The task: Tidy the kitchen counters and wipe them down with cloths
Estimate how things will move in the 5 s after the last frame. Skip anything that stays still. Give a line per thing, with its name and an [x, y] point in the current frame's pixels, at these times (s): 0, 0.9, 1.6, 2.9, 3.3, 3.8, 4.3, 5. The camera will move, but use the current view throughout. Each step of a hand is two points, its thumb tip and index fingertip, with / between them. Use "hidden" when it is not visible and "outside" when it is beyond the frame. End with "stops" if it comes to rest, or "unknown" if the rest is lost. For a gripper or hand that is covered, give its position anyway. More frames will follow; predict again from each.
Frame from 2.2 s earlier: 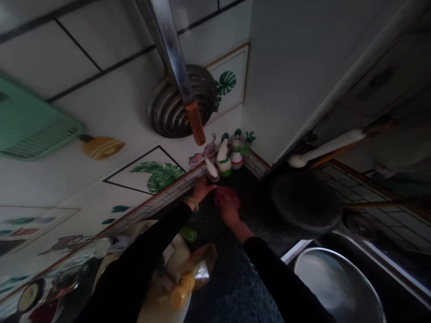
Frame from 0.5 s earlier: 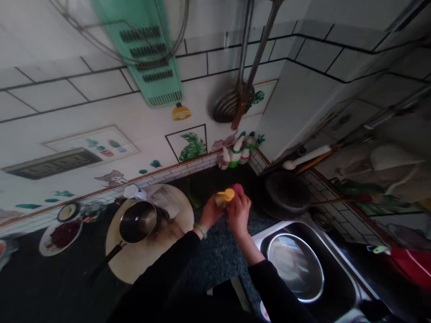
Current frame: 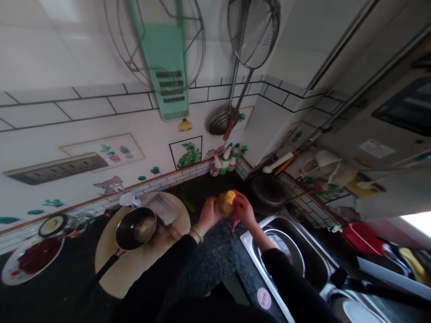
pink cleaning cloth: [235, 215] [241, 205] [231, 214] [228, 189] [232, 193] [233, 213] [229, 193] [236, 210]
right hand: [235, 200]/[230, 196] [239, 209]/[238, 203] [236, 199]/[236, 200] [231, 190]/[228, 186] [233, 199]/[232, 191] [232, 224]/[230, 215] [230, 197]/[231, 190] [235, 220]/[234, 211]

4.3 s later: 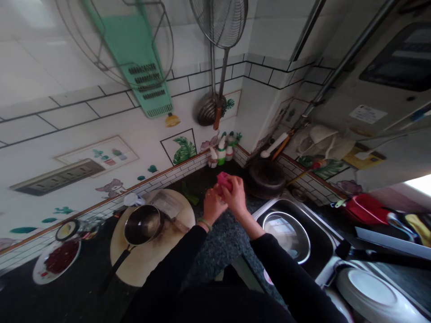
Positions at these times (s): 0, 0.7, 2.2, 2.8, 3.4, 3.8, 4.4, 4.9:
pink cleaning cloth: [224, 181] [234, 197] [216, 223] [225, 191] [228, 196] [227, 204] [228, 196] [226, 198]
oil bottle with yellow cap: [220, 191] [221, 193] hidden [218, 201] [218, 195] [215, 199] [220, 201] [217, 202]
right hand: [225, 185]/[226, 178] [234, 207]/[232, 198] [222, 221]/[220, 213] [221, 186]/[217, 185] [225, 188]/[220, 189] [228, 205]/[228, 197] [221, 191]/[219, 190] [225, 194]/[220, 195]

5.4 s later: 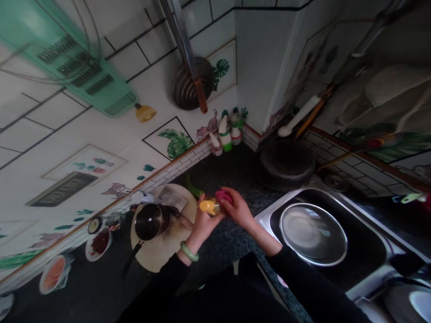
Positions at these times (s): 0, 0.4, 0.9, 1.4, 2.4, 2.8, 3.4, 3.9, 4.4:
pink cleaning cloth: [224, 198] [225, 203] [224, 200] [226, 206] [238, 210] [244, 196] [231, 164] [210, 165] [196, 178]
oil bottle with yellow cap: [211, 206] [212, 208] [214, 206] [207, 196] [242, 134] [251, 138] stops
long green pepper: [193, 188] [193, 188] [193, 188] [193, 188] [193, 188] [193, 188] [193, 188] [198, 193] [182, 218]
left hand: [222, 213]/[207, 193] [223, 219]/[214, 193] [221, 218]/[214, 192] [212, 204]/[203, 184] [249, 146]/[236, 132] [243, 149]/[238, 143] [196, 199]/[192, 191] [197, 187]/[188, 177] [184, 219]/[182, 202]
right hand: [224, 198]/[222, 189] [224, 207]/[219, 194] [225, 195]/[220, 193] [229, 202]/[225, 195] [242, 203]/[239, 198] [247, 190]/[247, 184] [224, 172]/[221, 164] [214, 173]/[208, 167] [202, 181]/[195, 180]

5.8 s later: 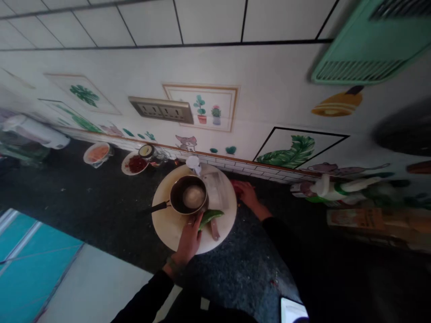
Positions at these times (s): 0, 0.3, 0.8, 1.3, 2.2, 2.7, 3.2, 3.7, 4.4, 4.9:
pink cleaning cloth: hidden [250, 205] [244, 230] [238, 242] [278, 214] [244, 238] [242, 231] [241, 225] [242, 255] [242, 255]
long green pepper: [207, 217] [208, 216] [201, 221] [201, 221] [201, 221] [206, 216] [207, 215] [207, 216] [198, 223] [185, 229]
left hand: [200, 231]/[202, 212] [202, 232]/[201, 212] [182, 222]/[185, 222] [164, 207]/[170, 199] [167, 226]/[172, 219] [199, 229]/[200, 214] [198, 230]/[199, 215] [199, 231]/[200, 215] [185, 232]/[190, 218] [178, 215]/[184, 208]

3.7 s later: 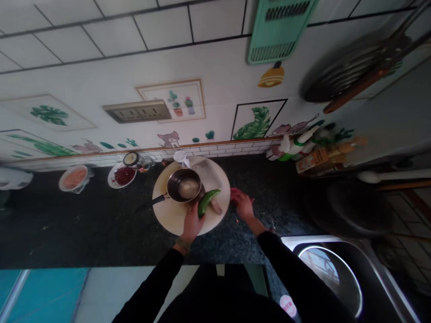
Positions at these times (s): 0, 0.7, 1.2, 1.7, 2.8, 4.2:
pink cleaning cloth: [236, 196] [242, 218] stops
long green pepper: [207, 199] [201, 207] [191, 213] stops
cleaver with wooden handle: [209, 177] [208, 178] [211, 175] [208, 162] [197, 152] [197, 152]
small steel saucepan with black handle: [185, 186] [185, 186] [185, 186] [185, 186] [183, 186] [195, 171]
left hand: [204, 214]/[200, 200] [192, 219]/[192, 206] [181, 202]/[185, 196] [185, 164]/[178, 155] [164, 192]/[162, 183] [215, 188]/[214, 186]
right hand: [238, 202]/[230, 201] [217, 208]/[218, 202] [225, 197]/[226, 198] [234, 174]/[232, 170] [222, 187]/[222, 181] [217, 204]/[216, 197]

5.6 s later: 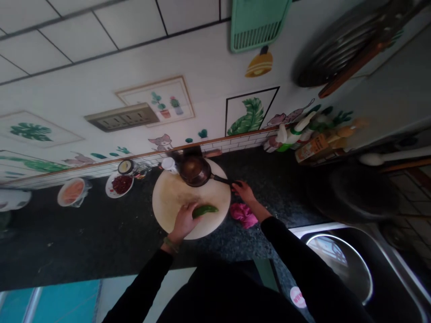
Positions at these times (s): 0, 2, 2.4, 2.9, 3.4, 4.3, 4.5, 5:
pink cleaning cloth: [243, 214] [249, 174] [237, 210] [235, 209] [272, 210] [237, 216] [242, 190] [278, 202]
long green pepper: [203, 210] [192, 162] stops
left hand: [199, 214]/[199, 204] [221, 225]/[228, 215] [216, 224]/[223, 212] stops
right hand: [233, 185]/[233, 181] [251, 180]/[247, 172] [243, 209]/[234, 202] [243, 214]/[234, 205] [271, 221]/[269, 209] [242, 213]/[233, 206] [243, 196]/[237, 187] [278, 211]/[270, 201]

